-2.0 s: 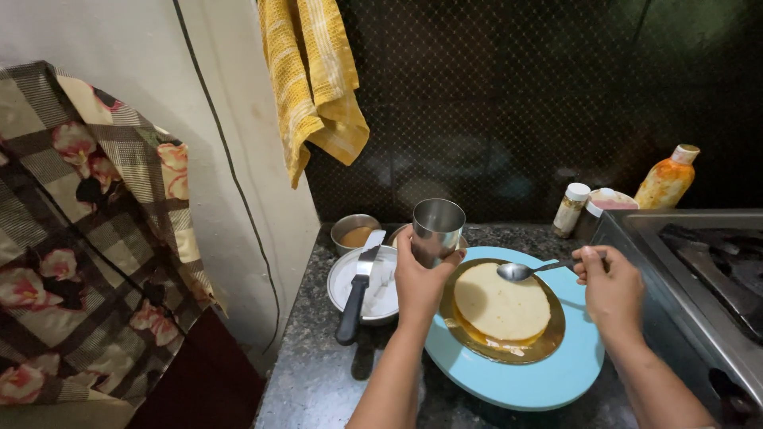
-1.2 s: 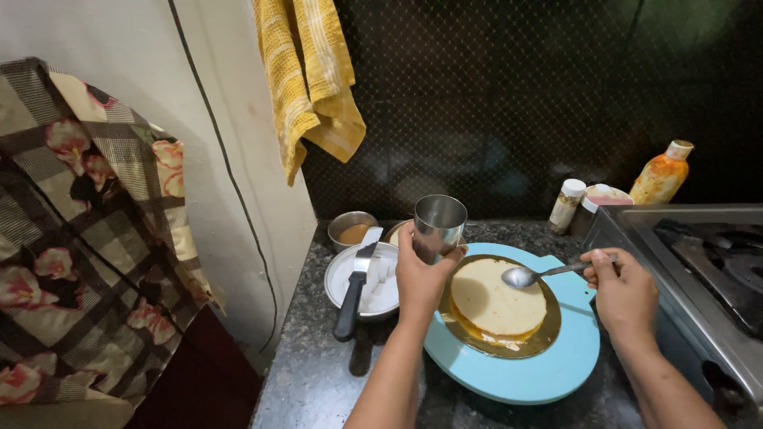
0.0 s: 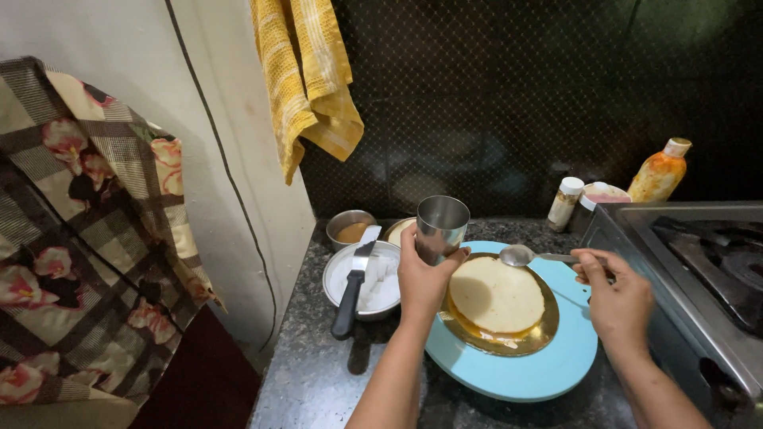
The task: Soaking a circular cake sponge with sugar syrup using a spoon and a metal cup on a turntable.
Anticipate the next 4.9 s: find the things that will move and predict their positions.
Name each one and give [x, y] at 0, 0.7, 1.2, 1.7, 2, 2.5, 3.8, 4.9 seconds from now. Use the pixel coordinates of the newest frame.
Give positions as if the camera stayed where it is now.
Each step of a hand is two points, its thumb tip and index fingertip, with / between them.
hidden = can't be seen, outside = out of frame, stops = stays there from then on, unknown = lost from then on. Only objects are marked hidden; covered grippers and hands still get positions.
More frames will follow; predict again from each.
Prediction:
steel cup: [441, 228] [450, 217] [483, 159] [507, 165] [487, 200] [452, 229] [449, 243] [449, 254]
metal spoon: [544, 256] [537, 212] [572, 99] [561, 147] [551, 176] [562, 213] [556, 274] [540, 269]
left hand: [467, 251]/[428, 226] [476, 242]/[435, 213] [507, 191]/[462, 158] [532, 200]/[487, 164] [509, 230]/[470, 197] [475, 255]/[438, 226] [472, 270]/[440, 242] [472, 282]/[441, 254]
right hand: [585, 255]/[579, 252] [621, 186]/[598, 198] [674, 30]/[647, 53] [597, 109]/[582, 128] [622, 139]/[604, 153] [635, 185]/[612, 197] [608, 254]/[597, 264] [580, 249]/[570, 258]

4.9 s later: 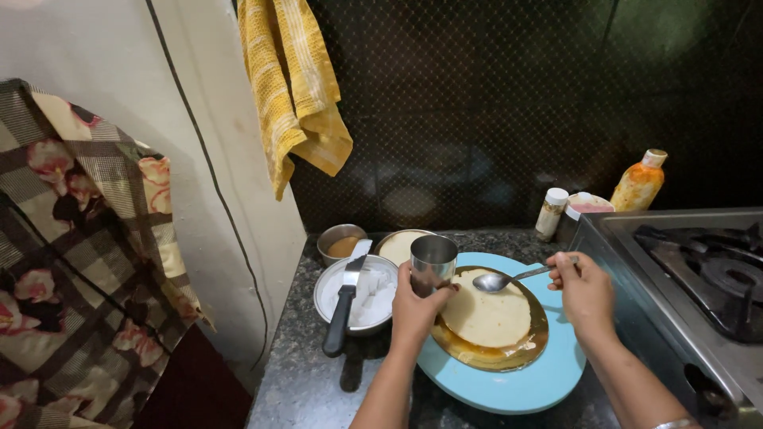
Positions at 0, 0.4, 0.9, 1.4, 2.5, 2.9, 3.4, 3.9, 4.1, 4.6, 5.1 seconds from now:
metal spoon: [522, 275] [520, 272] [509, 271] [506, 269] [513, 264] [525, 268] [522, 269] [511, 266] [500, 269] [493, 272] [505, 263]
left hand: [456, 289]/[426, 263] [452, 291]/[422, 266] [449, 293]/[418, 269] stops
right hand: [560, 255]/[551, 264] [558, 251]/[550, 260] [543, 250]/[535, 259] [538, 248]/[533, 257] [541, 247]/[538, 254] [561, 252]/[557, 258] [556, 255]/[552, 261] [540, 252]/[538, 256] [528, 253]/[525, 258] [520, 257]/[517, 261] [527, 254]/[527, 256]

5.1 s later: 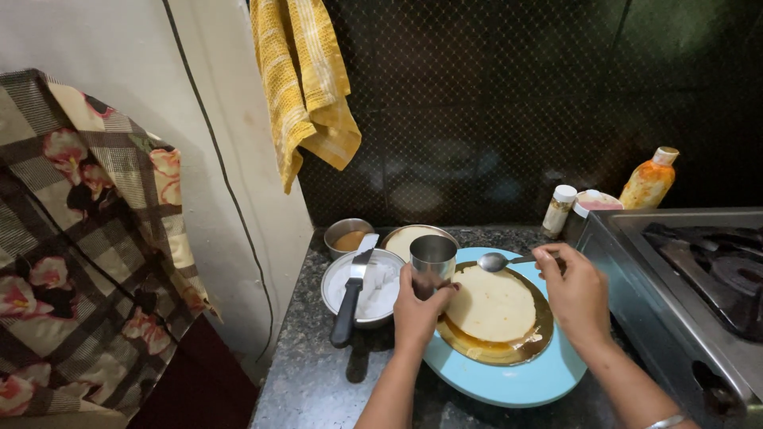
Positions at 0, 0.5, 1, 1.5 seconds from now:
metal spoon: [517, 260] [532, 264] [523, 266] [530, 271]
right hand: [540, 250]/[540, 253] [552, 260]/[552, 259] [560, 258]/[556, 258] [561, 256]/[560, 263]

